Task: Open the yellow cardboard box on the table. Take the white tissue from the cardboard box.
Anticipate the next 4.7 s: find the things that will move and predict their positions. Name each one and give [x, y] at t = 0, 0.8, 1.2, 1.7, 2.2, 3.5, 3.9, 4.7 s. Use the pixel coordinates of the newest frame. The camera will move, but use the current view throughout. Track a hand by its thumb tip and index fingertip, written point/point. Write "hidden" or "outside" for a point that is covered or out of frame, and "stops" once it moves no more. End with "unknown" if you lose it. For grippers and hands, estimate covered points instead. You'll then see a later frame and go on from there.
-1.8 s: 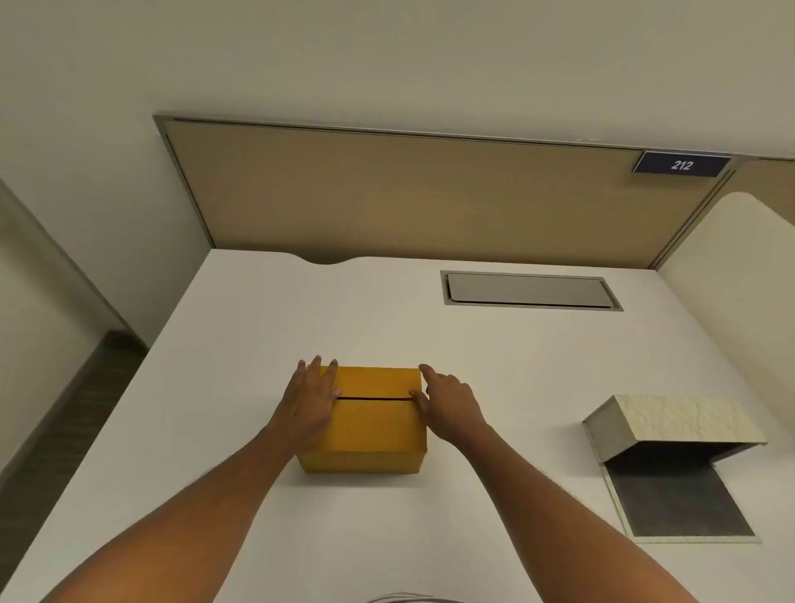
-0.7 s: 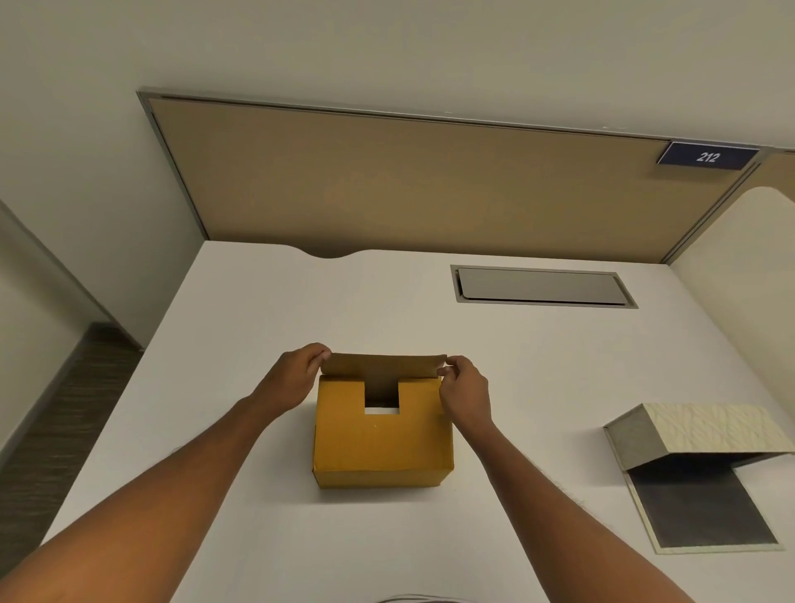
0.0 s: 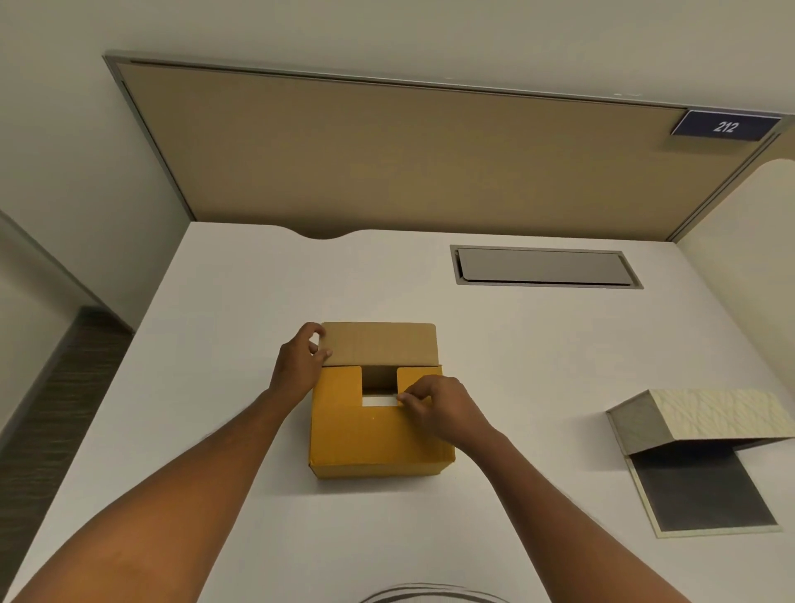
stack of white tissues: [379, 400] [379, 400] [379, 400] [379, 400] [379, 400] [379, 400] [392, 425] [381, 413]
left hand: [329, 351]/[323, 334] [361, 373]/[327, 339] [382, 389]/[330, 340] [374, 406]/[329, 342] [330, 397]/[321, 347] [295, 400]/[290, 382] [357, 441]/[364, 380] [333, 446]/[360, 394]
right hand: [400, 393]/[400, 401] [412, 488]/[403, 485] [400, 508]/[404, 492] [390, 438]/[423, 413] [443, 413]/[444, 410] [474, 430]/[468, 421] [413, 438]/[414, 383] [410, 423]/[399, 386]

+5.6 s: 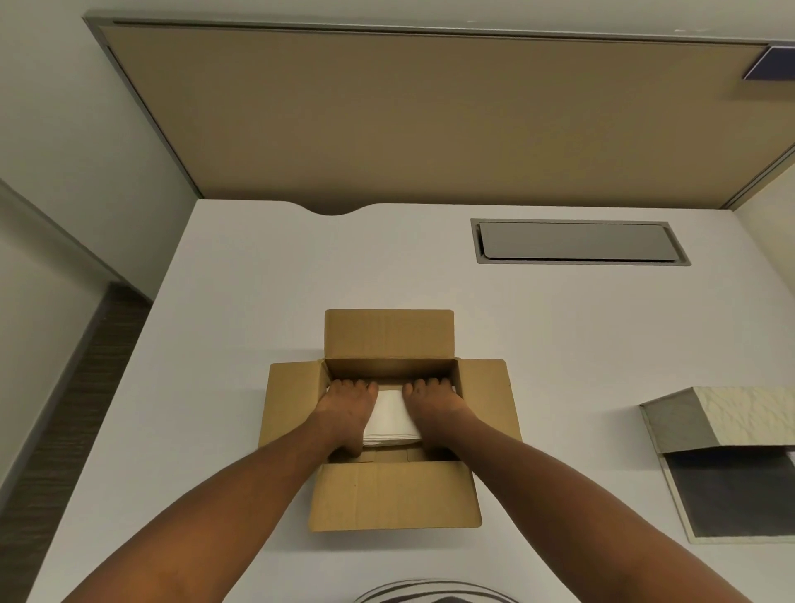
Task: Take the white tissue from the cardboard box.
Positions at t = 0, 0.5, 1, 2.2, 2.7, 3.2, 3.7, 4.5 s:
stack of white tissues: [390, 416] [391, 418] [390, 417] [399, 414] [401, 416] [399, 412] [400, 404] [427, 408]
left hand: [353, 449]/[372, 389] [355, 453]/[376, 388] [365, 454]/[377, 388] [373, 439]/[383, 377] [375, 451]/[386, 384] [390, 438]/[386, 380] [394, 382]/[384, 361] [386, 402]/[376, 352]
right hand: [429, 432]/[414, 388] [427, 446]/[410, 393] [417, 448]/[400, 388] [398, 420]/[412, 398] [400, 419]/[411, 402] [399, 416]/[409, 406] [397, 402]/[403, 397] [433, 412]/[427, 394]

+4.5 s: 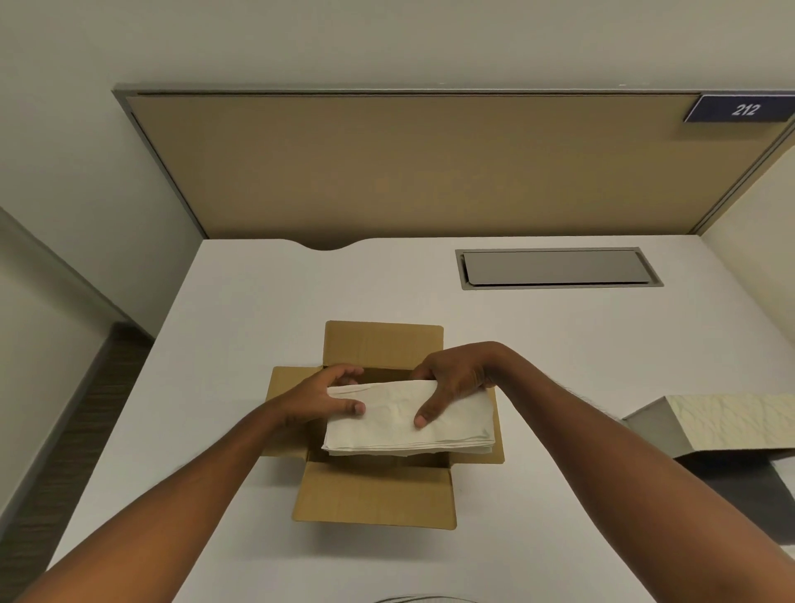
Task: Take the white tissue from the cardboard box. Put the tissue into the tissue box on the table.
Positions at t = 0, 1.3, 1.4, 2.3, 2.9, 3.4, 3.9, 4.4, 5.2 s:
stack of white tissues: [409, 418] [436, 454] [437, 460] [489, 441] [617, 508] [700, 519] [770, 514] [762, 498] [748, 494]
left hand: [370, 412]/[364, 371] [396, 439]/[372, 393] [400, 446]/[377, 399] [442, 417]/[398, 390] [563, 494]/[555, 476] [643, 509]/[606, 481] [715, 507]/[667, 483] [713, 481]/[667, 474] [702, 475]/[654, 482]
right hand: [414, 421]/[411, 407] [438, 451]/[445, 440] [441, 456]/[447, 447] [539, 406]/[539, 384] [660, 468]/[642, 461] [755, 506]/[745, 500] outside [790, 474]/[776, 471] [779, 469]/[767, 469]

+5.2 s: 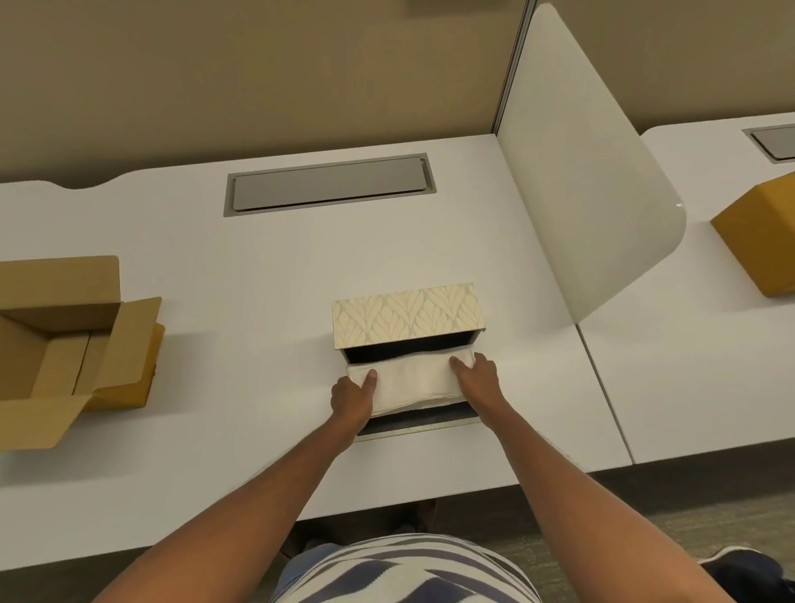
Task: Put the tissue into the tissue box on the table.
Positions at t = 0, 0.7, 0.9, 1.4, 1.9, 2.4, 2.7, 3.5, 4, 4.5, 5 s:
stack of white tissues: [412, 382] [412, 382] [411, 385] [411, 384] [409, 385] [409, 386] [411, 386] [421, 399] stops
left hand: [373, 370]/[351, 382] [368, 374]/[349, 377] [367, 376]/[348, 377] [386, 421]/[350, 362] [373, 391]/[362, 369] [380, 412]/[354, 371] [376, 417]/[348, 368] [375, 379]/[328, 342] [408, 368]/[375, 303] [403, 375]/[368, 300] [399, 422]/[374, 311]
right hand: [451, 356]/[464, 357] [451, 360]/[465, 354] [450, 362]/[464, 358] [448, 362]/[463, 360] [448, 365]/[465, 364] [451, 366]/[470, 367] [452, 364]/[473, 364] [482, 343]/[507, 318] [443, 333]/[459, 290] [443, 322]/[446, 283] [442, 400]/[448, 293]

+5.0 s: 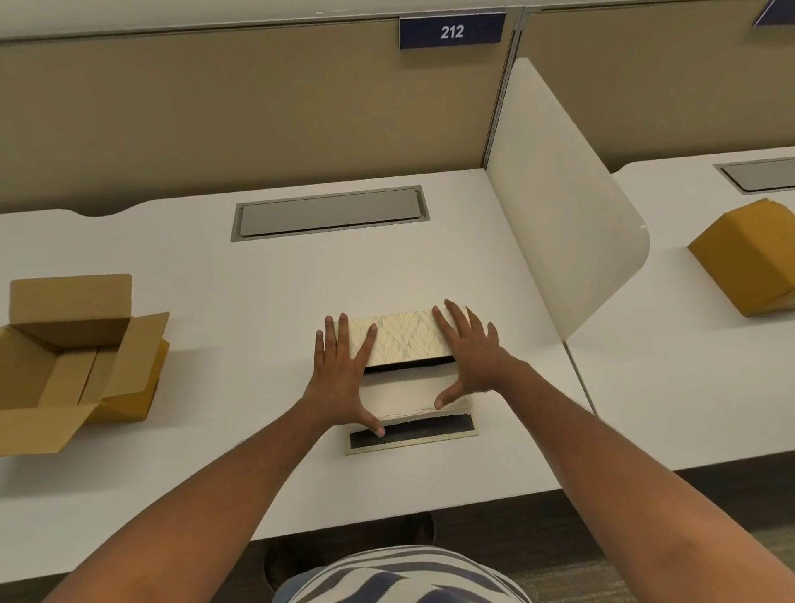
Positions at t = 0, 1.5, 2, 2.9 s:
cream patterned tissue box: [405, 352] [405, 368] [405, 370] [407, 386]
left hand: [391, 431]/[369, 324] [388, 436]/[368, 352] [383, 449]/[367, 355] [370, 454]/[362, 396]
right hand: [433, 409]/[438, 308] [436, 426]/[441, 331] [438, 434]/[442, 334] [439, 433]/[442, 385]

